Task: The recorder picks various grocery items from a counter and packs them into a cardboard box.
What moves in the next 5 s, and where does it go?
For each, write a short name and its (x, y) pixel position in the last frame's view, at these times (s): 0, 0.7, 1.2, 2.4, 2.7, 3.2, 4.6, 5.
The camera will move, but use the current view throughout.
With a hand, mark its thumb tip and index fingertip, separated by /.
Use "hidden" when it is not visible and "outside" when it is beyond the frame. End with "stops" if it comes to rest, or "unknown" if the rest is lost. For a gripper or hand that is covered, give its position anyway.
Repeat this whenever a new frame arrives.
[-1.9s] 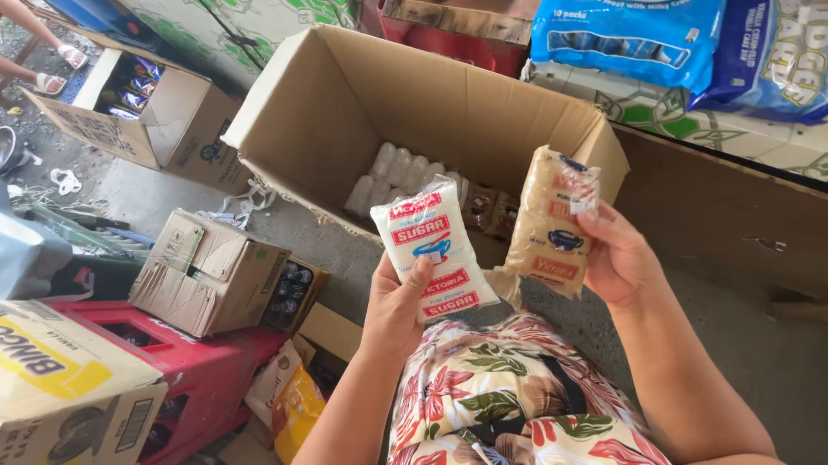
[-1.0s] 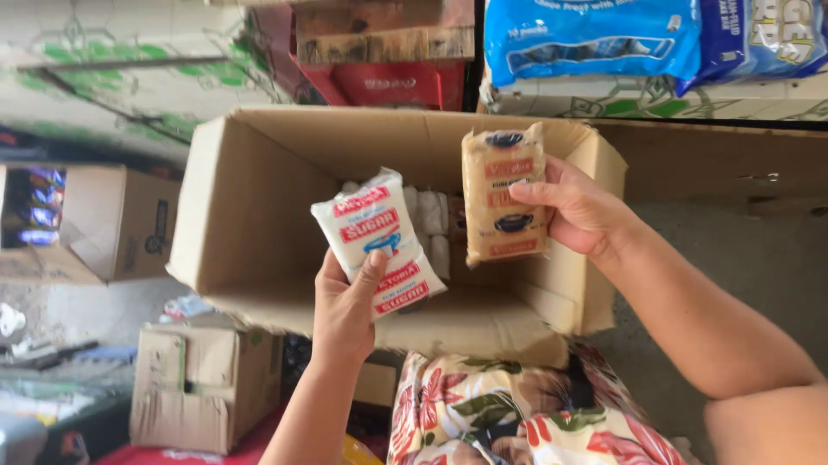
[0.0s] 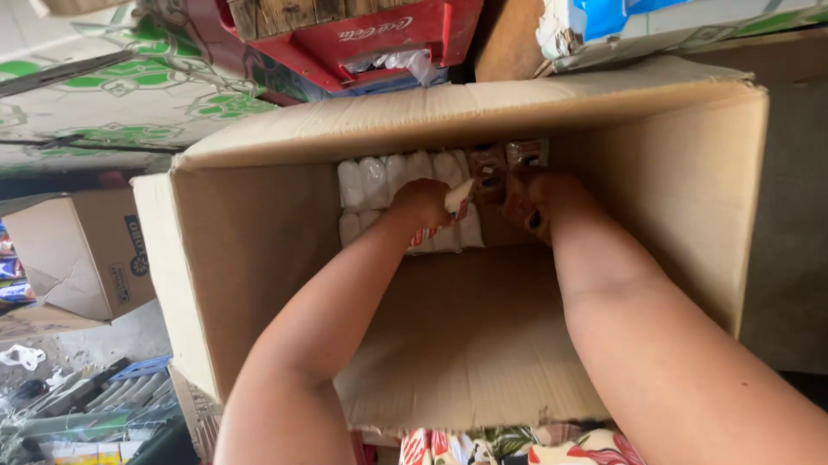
white sugar packet: (442, 214) (436, 231) (435, 233) (524, 231) (525, 229) (529, 229) hidden hidden
brown sugar packet: (524, 207) (511, 210) (495, 214) (495, 222) (497, 224) (501, 225) (499, 233) (499, 233)
left hand: (452, 228)/(447, 207) (452, 208)/(441, 195) (451, 202)/(444, 190) (483, 236)/(493, 211) (485, 238)/(496, 215) (487, 241)/(492, 222) (484, 216)/(482, 206) (463, 221)/(461, 208)
right hand: (514, 209)/(499, 195) (531, 242)/(520, 237) (526, 243)/(516, 245) (515, 221)/(521, 206) (532, 222)/(544, 198) (538, 210)/(548, 190) (531, 235)/(532, 220) (474, 183)/(476, 171)

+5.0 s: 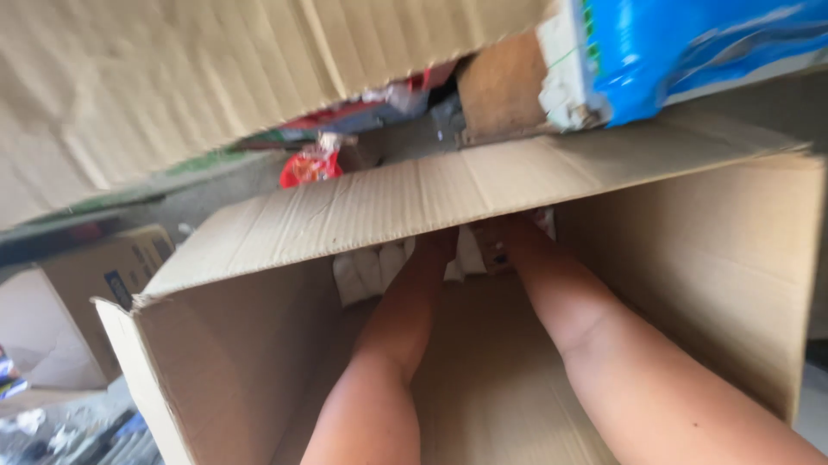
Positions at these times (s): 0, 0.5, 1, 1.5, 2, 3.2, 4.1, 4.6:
left hand: (464, 254)/(460, 237) (455, 263)/(452, 255) (532, 337)/(523, 309) outside outside unknown
right hand: (472, 213)/(472, 196) (476, 172)/(475, 150) (572, 333)/(548, 313) outside outside outside outside unknown

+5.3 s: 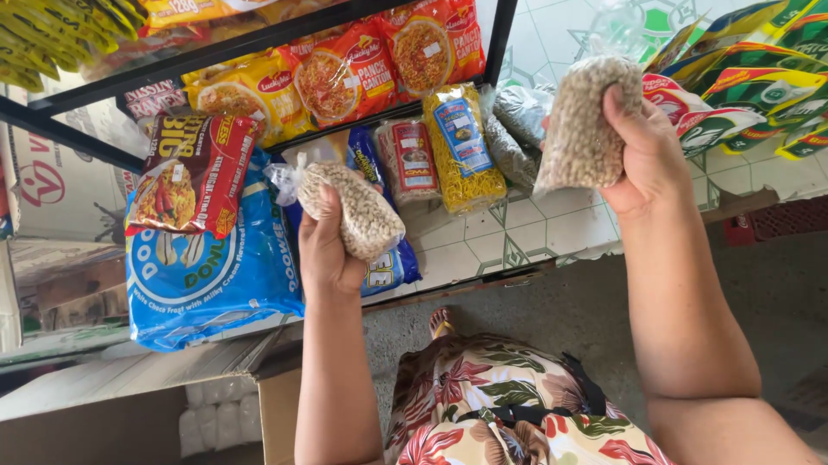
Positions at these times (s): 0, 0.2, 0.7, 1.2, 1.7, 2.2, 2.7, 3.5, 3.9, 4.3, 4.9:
clear bag of white beans: (352, 209) (358, 220) (407, 249) (428, 405) outside outside outside (154, 400) (236, 357) (249, 358) (265, 345)
clear bag of white beans: (589, 127) (558, 148) (511, 258) (513, 338) outside outside outside (272, 327) (330, 316) (326, 327) (331, 323)
left hand: (326, 191)/(336, 174) (309, 199)/(335, 184) (379, 232)/(381, 217) (398, 392)/(422, 360) outside outside outside (162, 376)/(177, 371) (248, 331)/(249, 322) (261, 333)/(262, 325) (267, 323)/(276, 322)
right hand: (619, 95)/(589, 91) (589, 99)/(551, 98) (523, 211)/(485, 221) (513, 321)/(482, 315) outside outside outside (261, 341)/(264, 320) (325, 317)/(334, 300) (320, 322)/(330, 312) (289, 319)/(302, 322)

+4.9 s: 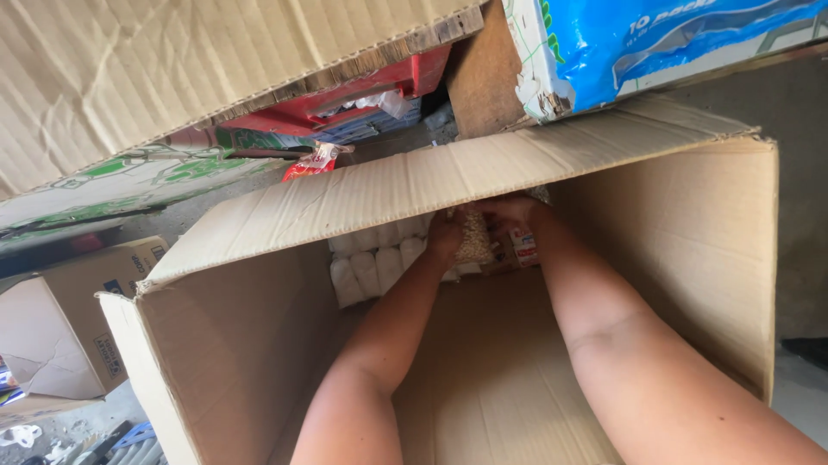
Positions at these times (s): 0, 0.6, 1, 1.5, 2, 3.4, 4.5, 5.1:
clear bag of white beans: (471, 235) (488, 226) hidden hidden hidden (502, 246) stops
left hand: (463, 207)/(462, 208) (500, 236)/(493, 217) (501, 277)/(505, 240) (490, 272)/(508, 243) (524, 293)/(532, 282) outside outside outside
right hand: (479, 202)/(483, 206) (481, 206)/(481, 192) (482, 203)/(486, 181) (465, 194)/(471, 168) (486, 220)/(486, 194) outside outside outside

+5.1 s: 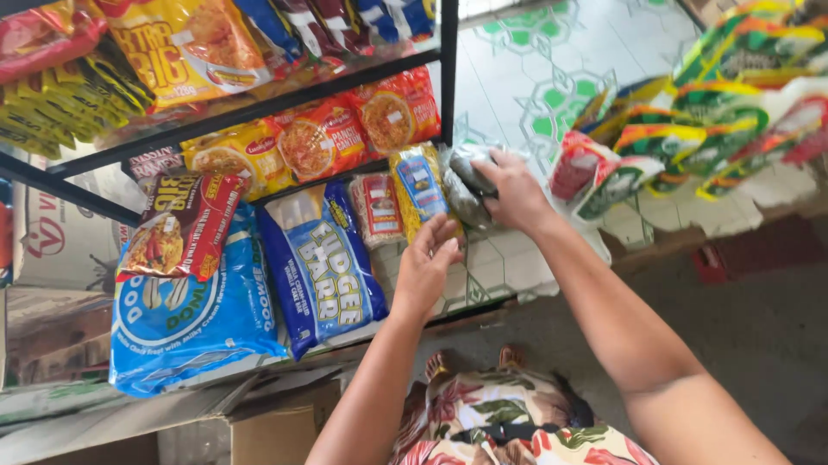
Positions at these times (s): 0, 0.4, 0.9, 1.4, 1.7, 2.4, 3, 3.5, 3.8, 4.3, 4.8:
clear bag of green mung beans: (472, 168) (477, 172) (423, 262) (425, 279) (429, 268) outside outside outside outside outside (141, 392)
clear bag of green mung beans: (463, 200) (463, 200) (467, 201) (502, 189) (472, 270) (486, 389) outside outside outside outside (232, 371)
left hand: (452, 242)/(444, 215) (425, 219)/(434, 200) (377, 238)/(407, 225) (407, 256)/(422, 244) (432, 271)/(408, 245) outside/(443, 426) outside outside outside outside (157, 377)/(164, 361)
right hand: (492, 194)/(477, 158) (502, 191)/(493, 162) (467, 223)/(464, 179) (527, 180)/(519, 172) (487, 258)/(471, 239) (478, 373)/(447, 379) outside outside outside outside/(58, 447) (214, 388)/(228, 354)

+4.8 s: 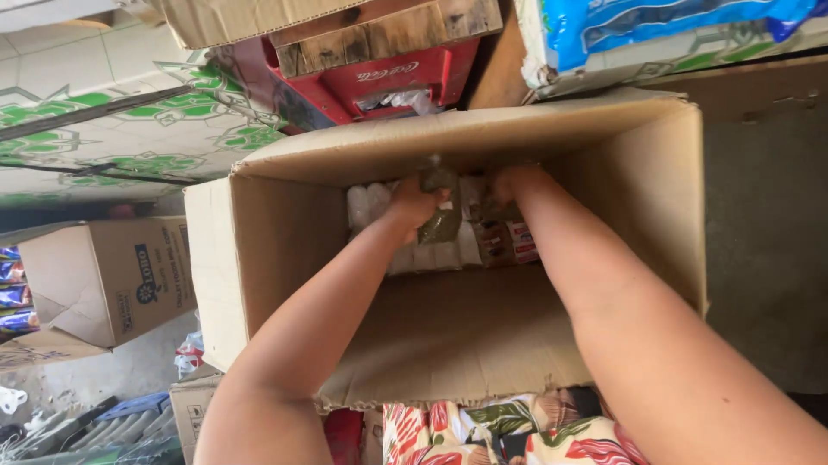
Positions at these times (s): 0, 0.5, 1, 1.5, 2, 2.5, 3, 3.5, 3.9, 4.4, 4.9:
clear bag of green mung beans: (439, 207) (459, 236) (479, 238) (503, 249) (498, 254) (500, 253) (501, 243) (505, 252) (508, 259) (508, 259) hidden
clear bag of green mung beans: (488, 198) (503, 248) (505, 246) (530, 243) (519, 249) (522, 245) (521, 240) (535, 252) (553, 267) (591, 297) hidden
left hand: (448, 191)/(439, 177) (467, 214)/(455, 200) (478, 211)/(475, 201) (512, 263)/(505, 231) (499, 265)/(501, 234) (501, 266)/(499, 231) (493, 252)/(496, 246) (491, 256)/(505, 227) (486, 267)/(490, 252) (566, 278)/(583, 261) outside
right hand: (478, 213)/(477, 180) (501, 248)/(508, 243) (513, 210)/(512, 219) (528, 239)/(532, 223) (514, 231)/(512, 223) (534, 235)/(548, 228) (525, 239)/(525, 237) (517, 243)/(518, 241) (515, 217)/(515, 213) (549, 236)/(539, 226) outside

